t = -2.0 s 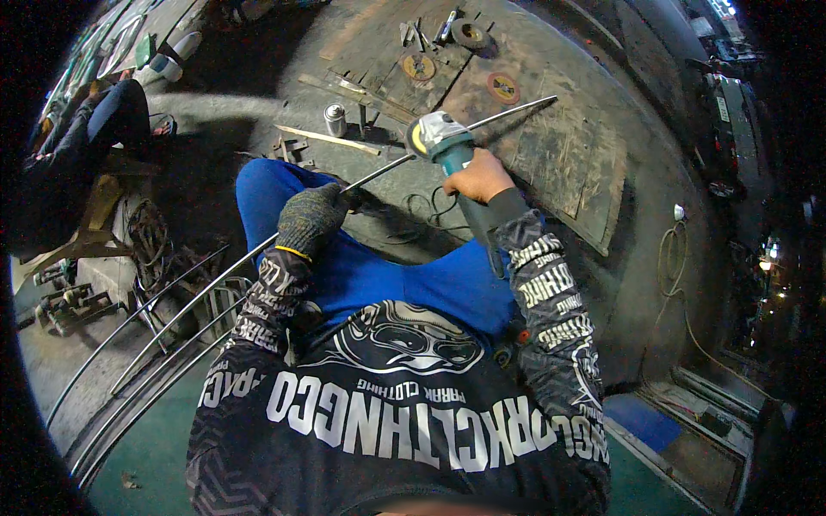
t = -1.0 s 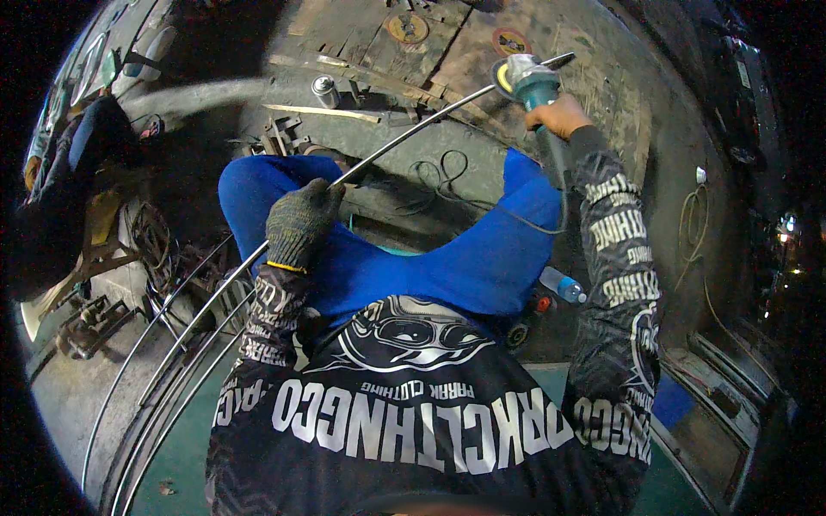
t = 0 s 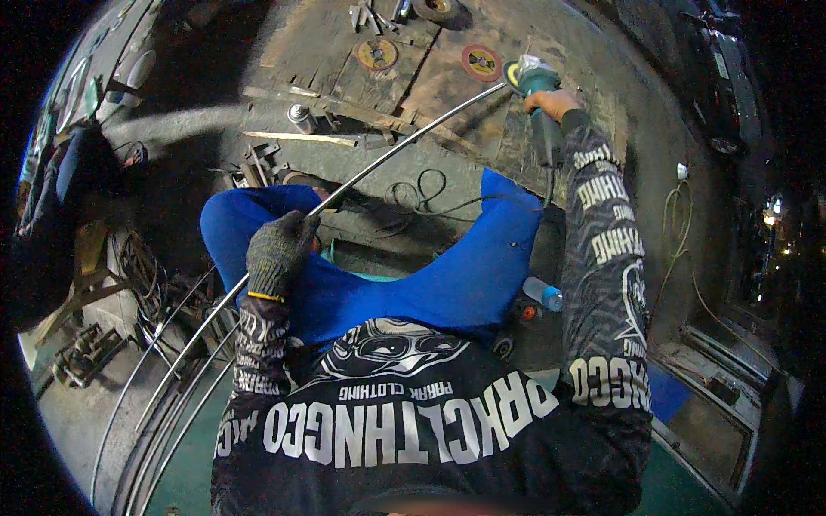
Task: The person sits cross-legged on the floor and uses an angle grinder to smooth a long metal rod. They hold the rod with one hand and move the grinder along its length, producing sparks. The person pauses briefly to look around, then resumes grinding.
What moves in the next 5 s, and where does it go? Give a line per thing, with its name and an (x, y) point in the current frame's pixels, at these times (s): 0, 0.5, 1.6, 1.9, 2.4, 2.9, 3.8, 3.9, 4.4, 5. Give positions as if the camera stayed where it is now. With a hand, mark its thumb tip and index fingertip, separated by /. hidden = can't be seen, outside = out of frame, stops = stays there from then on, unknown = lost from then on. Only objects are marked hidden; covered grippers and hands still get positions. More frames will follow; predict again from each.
teal angle grinder: (539, 93) (446, 134) (455, 151) (491, 128) (556, 96) (565, 82) (430, 145) (420, 151) (458, 141) (426, 164)
left hand: (316, 218)/(301, 230) (324, 215)/(309, 220) (324, 212)/(309, 221) (319, 215)/(305, 222) (312, 219)/(300, 229) (315, 224)/(302, 232) (325, 220)/(319, 214) (323, 219)/(318, 213) (322, 214)/(313, 216) (314, 217)/(308, 222)
right hand: (522, 106)/(528, 103) (435, 168)/(457, 149) (447, 189)/(465, 168) (482, 159)/(507, 144) (544, 118)/(545, 116) (549, 92)/(550, 94) (428, 182)/(447, 156) (420, 187)/(437, 159) (448, 178)/(470, 158) (421, 199)/(441, 171)

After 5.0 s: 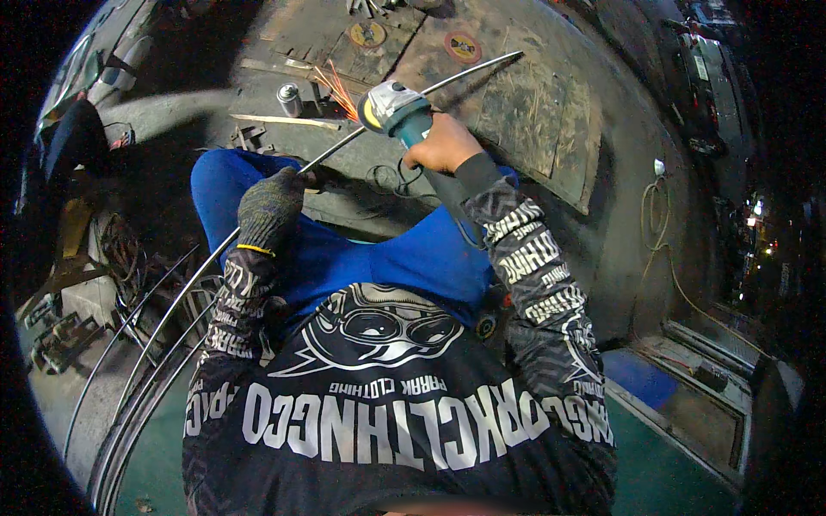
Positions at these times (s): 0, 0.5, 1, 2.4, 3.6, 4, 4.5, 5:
teal angle grinder: (412, 128) (507, 89) (547, 69) (415, 108) (514, 73) (542, 87) (531, 70) (450, 100)
left hand: (300, 179)/(293, 185) (300, 180)/(289, 191) (298, 185)/(287, 195) (310, 163)/(297, 164) (290, 176)/(280, 181) (288, 177)/(275, 186) (288, 179)/(276, 183) (308, 169)/(290, 181)
right hand: (407, 159)/(426, 137) (493, 107)/(509, 106) (536, 78)/(531, 81) (403, 142)/(428, 129) (499, 97)/(504, 97) (526, 82)/(523, 83) (516, 81)/(513, 81) (438, 130)/(461, 120)

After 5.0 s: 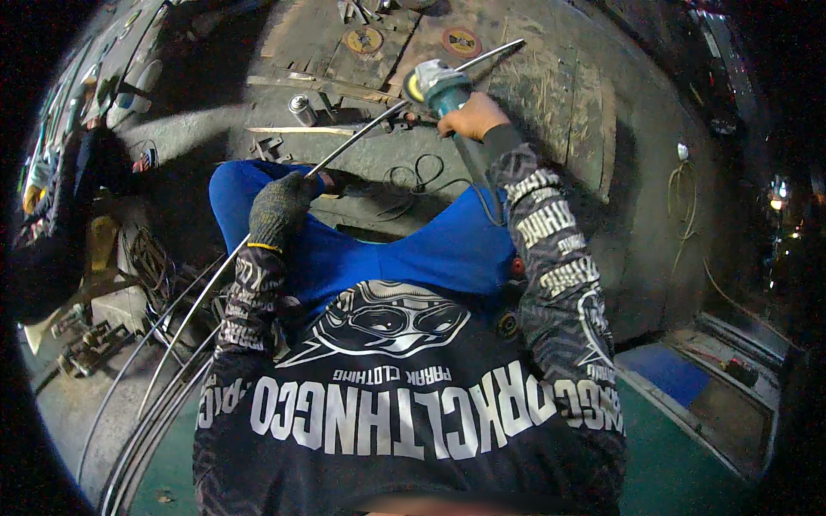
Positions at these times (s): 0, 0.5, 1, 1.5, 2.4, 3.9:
teal angle grinder: (450, 99) (410, 134) (429, 126) (446, 115) (552, 57) (432, 112)
long metal rod: (314, 172) (321, 172) (322, 177) (319, 174) (313, 194) (316, 177)
left hand: (318, 179)/(304, 191) (320, 179)/(316, 187) (323, 182)/(319, 188) (318, 180)/(310, 189) (309, 202)/(301, 202) (323, 182)/(311, 191)
right hand: (441, 130)/(465, 118) (409, 166)/(428, 143) (423, 161)/(447, 139) (436, 146)/(461, 127) (545, 69)/(538, 72) (423, 147)/(445, 131)

